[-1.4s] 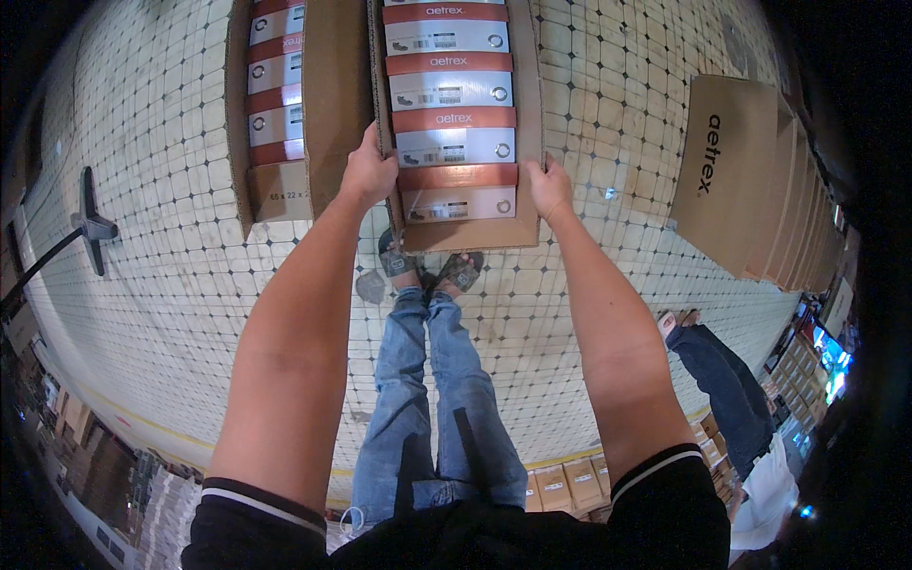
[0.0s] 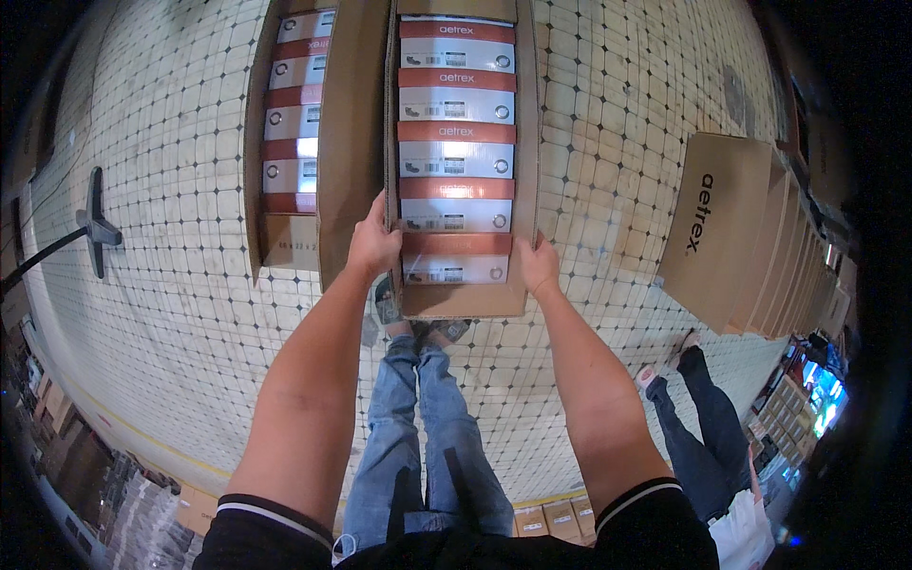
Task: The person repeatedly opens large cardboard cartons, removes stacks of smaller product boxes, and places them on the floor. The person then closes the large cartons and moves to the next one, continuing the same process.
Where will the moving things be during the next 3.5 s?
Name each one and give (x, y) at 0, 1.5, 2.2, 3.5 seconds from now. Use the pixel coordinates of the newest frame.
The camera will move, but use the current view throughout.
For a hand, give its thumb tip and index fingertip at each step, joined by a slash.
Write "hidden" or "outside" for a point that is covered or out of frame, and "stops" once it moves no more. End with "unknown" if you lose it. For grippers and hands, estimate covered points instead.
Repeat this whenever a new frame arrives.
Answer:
open cardboard carton of Aetrex shoe boxes: (457, 157) (452, 113) (458, 120) hidden
open cardboard carton of Aetrex shoe boxes: (304, 125) (304, 125) (304, 125) (320, 104)
left hand: (396, 226)/(386, 192) (410, 258)/(394, 205) (402, 246)/(388, 197) (301, 231)/(296, 208)
right hand: (520, 236)/(523, 229) outside (523, 142)/(538, 156) (353, 355)/(356, 351)

